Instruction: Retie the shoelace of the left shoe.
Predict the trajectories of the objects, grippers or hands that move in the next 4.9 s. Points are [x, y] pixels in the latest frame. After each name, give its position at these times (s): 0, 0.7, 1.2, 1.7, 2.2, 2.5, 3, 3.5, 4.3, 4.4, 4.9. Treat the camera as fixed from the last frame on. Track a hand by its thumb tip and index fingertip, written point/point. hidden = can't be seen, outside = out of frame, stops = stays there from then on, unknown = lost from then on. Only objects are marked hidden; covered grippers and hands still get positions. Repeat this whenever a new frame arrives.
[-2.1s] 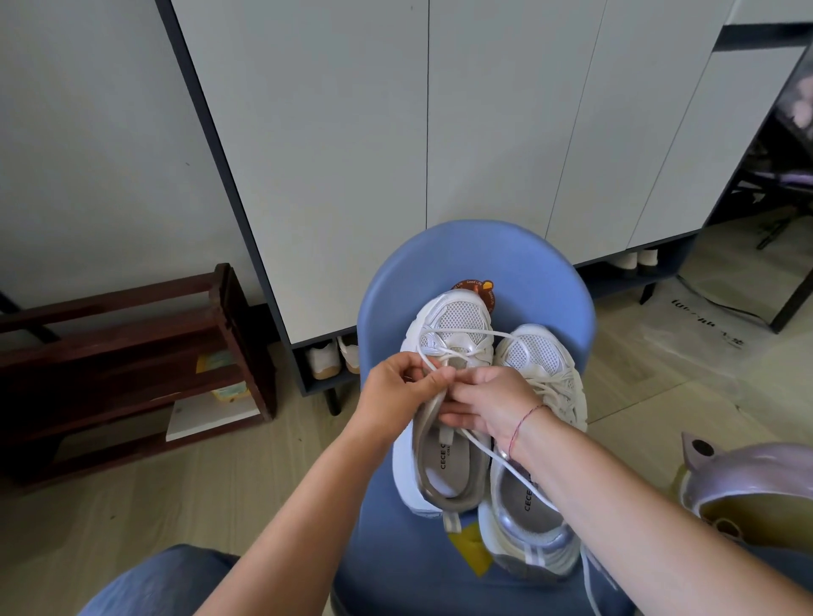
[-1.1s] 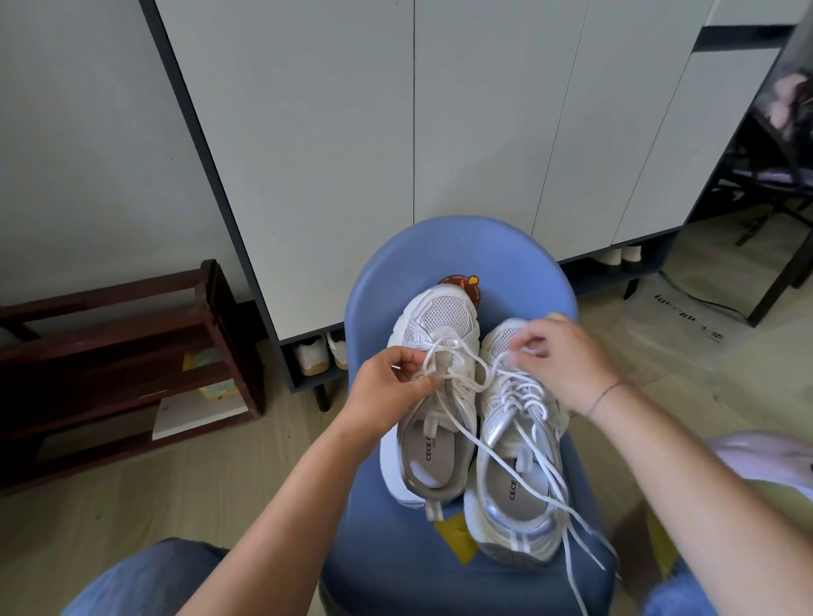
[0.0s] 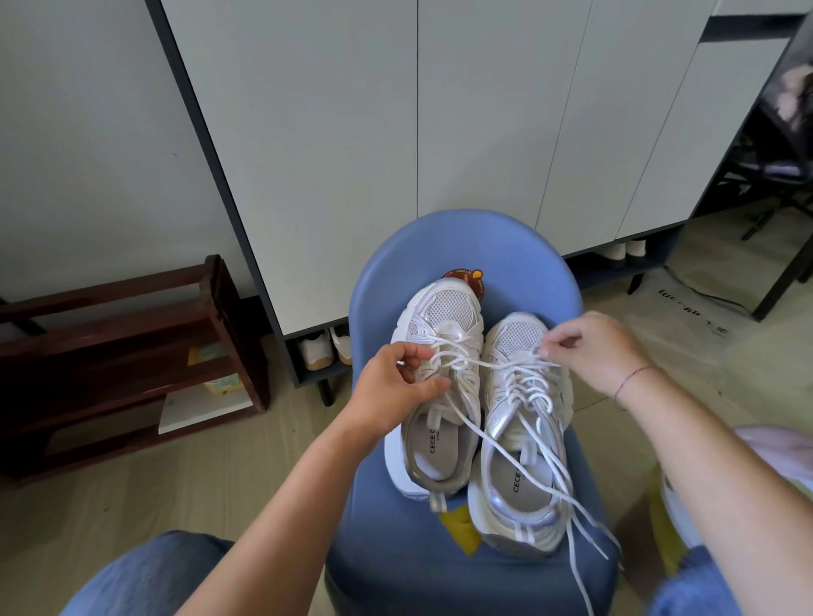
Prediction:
white shoelace: [460, 362] [460, 363] [461, 379] [455, 365] [458, 372] [458, 396] [458, 411] [480, 348] [485, 339] [488, 341] [492, 344]
left hand: [448, 376]/[433, 351] [444, 376]/[436, 353] [438, 374]/[433, 359] [432, 370]/[429, 358] [439, 373]/[442, 356] [443, 372]/[454, 359] [444, 377]/[452, 370] [455, 374]/[454, 363] [532, 389]/[534, 396] [522, 380]/[527, 377] [479, 346]/[496, 361]
right hand: [538, 348]/[535, 350] [523, 353]/[534, 357] [513, 417]/[521, 414] [469, 361]/[483, 370] [461, 381]/[486, 399] [478, 398]/[467, 417] [474, 427]/[485, 437] [602, 266]/[586, 281] [592, 278]/[561, 269] [614, 275]/[582, 263] [590, 278]/[584, 275]

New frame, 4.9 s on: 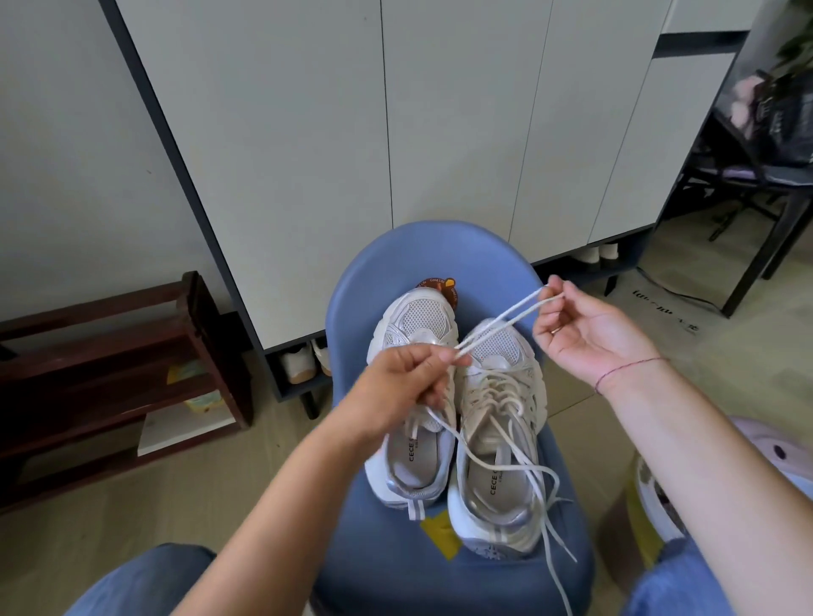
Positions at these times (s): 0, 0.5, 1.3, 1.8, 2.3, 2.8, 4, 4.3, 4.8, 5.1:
white shoelace: [462, 351] [438, 364] [444, 359] [443, 362] [442, 360] [442, 361] [441, 364] [426, 360] [434, 369] [435, 372]
left hand: [449, 352]/[466, 366] [437, 360]/[433, 363] [426, 360]/[423, 364] [421, 369]/[436, 370] [424, 376]/[451, 368] [418, 374]/[446, 366] [429, 367]/[432, 376] [354, 341]/[358, 337] [426, 369]/[423, 356] [425, 374]/[420, 370]
right hand: [553, 283]/[547, 280] [446, 345]/[432, 353] [452, 349]/[452, 370] [450, 359]/[458, 372] [439, 356]/[455, 356] [437, 379]/[459, 356] [451, 383]/[456, 363] [452, 382]/[462, 356] [437, 384]/[448, 374] [437, 385]/[450, 376]

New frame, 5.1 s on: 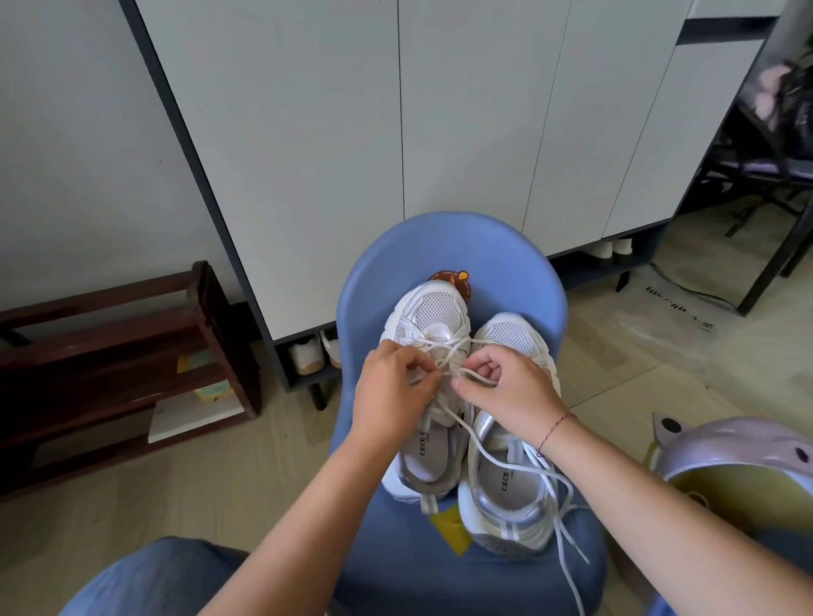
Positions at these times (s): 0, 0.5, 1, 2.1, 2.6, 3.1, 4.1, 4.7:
white shoelace: [447, 366] [448, 367] [424, 361] [417, 364] [420, 367] [444, 362] [424, 370] [421, 353]
left hand: [437, 368]/[432, 363] [439, 376]/[437, 372] [340, 340]/[352, 348] [269, 324]/[276, 351] [312, 364]/[304, 389] [439, 359]/[440, 345] [408, 372]/[401, 367] [399, 371]/[403, 374]
right hand: [449, 379]/[463, 370] [451, 379]/[463, 371] [455, 380]/[473, 347] [456, 377]/[472, 347] [457, 377]/[445, 356] [449, 384]/[456, 368] [446, 383]/[453, 363] [450, 347]/[443, 343]

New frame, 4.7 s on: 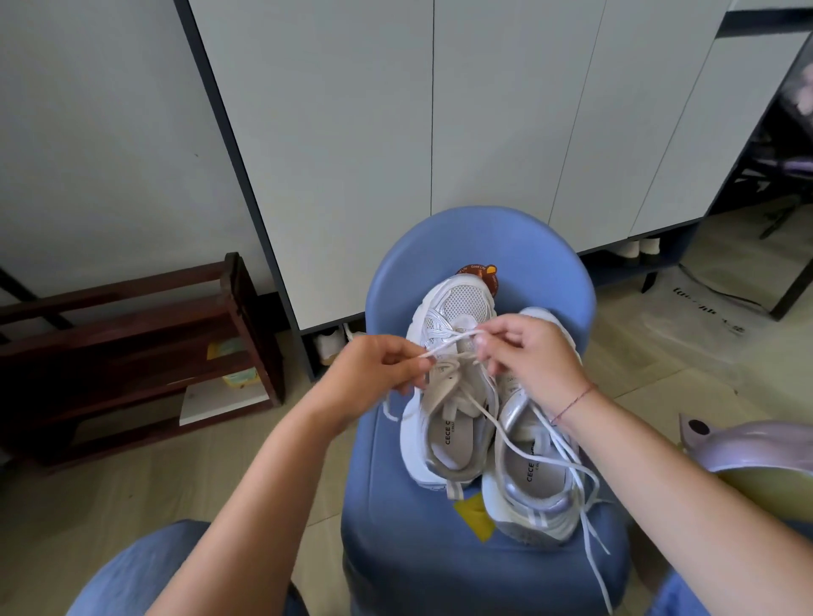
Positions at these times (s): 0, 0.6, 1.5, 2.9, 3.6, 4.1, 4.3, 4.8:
white shoelace: [451, 343] [455, 348] [436, 341] [440, 349] [447, 356] [471, 362] [467, 358] [455, 353]
left hand: [429, 359]/[433, 363] [459, 342]/[467, 370] [414, 343]/[415, 349] [442, 361]/[445, 367] [450, 365]/[435, 374] [455, 369]/[439, 369] [455, 367]/[439, 366] [471, 375]/[442, 364]
right hand: [479, 338]/[472, 334] [451, 330]/[442, 352] [459, 356]/[456, 373] [458, 375]/[448, 369] [465, 367]/[460, 373] [556, 350]/[554, 355] [492, 348]/[485, 340] [461, 378]/[462, 365]

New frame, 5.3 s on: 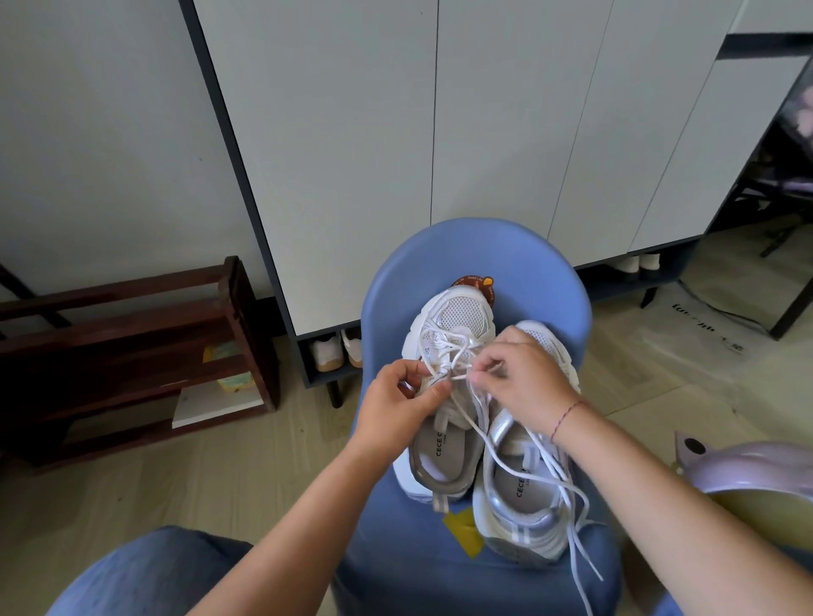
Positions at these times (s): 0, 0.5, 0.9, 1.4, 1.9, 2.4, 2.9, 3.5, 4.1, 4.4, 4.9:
white shoelace: [459, 376] [465, 373] [450, 375] [459, 378] [468, 368] [475, 376] [472, 416] [482, 431] [473, 418] [477, 399] [490, 368]
left hand: [447, 379]/[432, 372] [445, 379]/[434, 371] [439, 375]/[434, 372] [439, 375]/[434, 373] [442, 377]/[434, 372] [465, 410]/[455, 366] [455, 379]/[438, 381] [482, 420]/[472, 454] [476, 405]/[457, 426] [472, 389]/[476, 413] [458, 363]/[457, 366]
right hand: [468, 374]/[472, 379] [492, 359]/[487, 349] [449, 394]/[455, 389] [470, 381]/[485, 388] [499, 326]/[508, 344] [500, 322]/[503, 343] [477, 425]/[489, 424] [491, 418]/[491, 429] [480, 404]/[481, 420] [481, 390]/[485, 407] [541, 317]/[520, 324]

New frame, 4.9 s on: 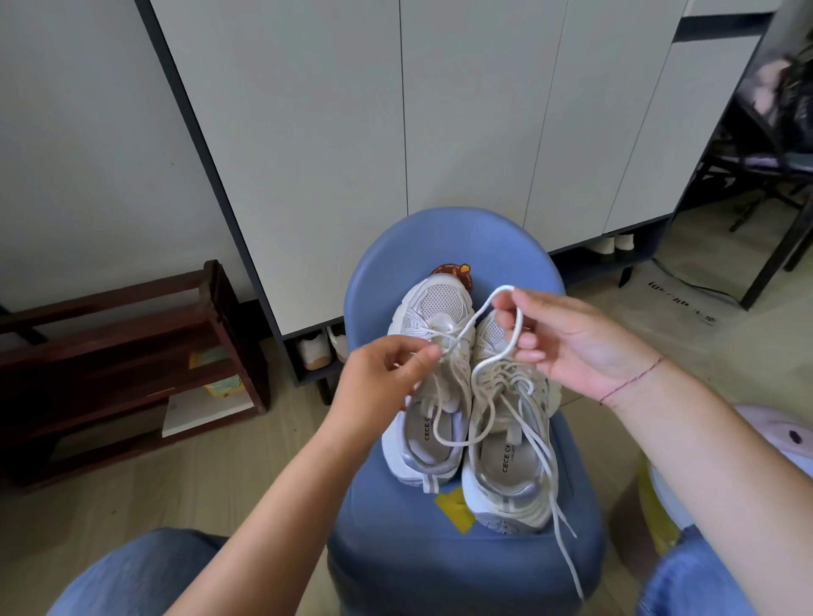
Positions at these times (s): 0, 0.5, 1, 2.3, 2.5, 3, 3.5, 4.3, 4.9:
white shoelace: [467, 349] [470, 356] [460, 365] [461, 354] [460, 354] [460, 356] [457, 357] [460, 361] [441, 353]
left hand: [437, 347]/[437, 351] [458, 369]/[482, 388] [465, 365]/[458, 396] [452, 372]/[474, 376] [455, 371]/[473, 374] [462, 365]/[483, 359] [452, 370]/[469, 356] [460, 363]/[458, 353] [386, 334]/[392, 335]
right hand: [511, 296]/[493, 305] [548, 312]/[542, 315] [459, 366]/[457, 373] [473, 358]/[471, 365] [470, 354]/[468, 361] [475, 355]/[463, 354] [462, 355]/[461, 353] [468, 369]/[466, 351] [460, 369]/[472, 334]

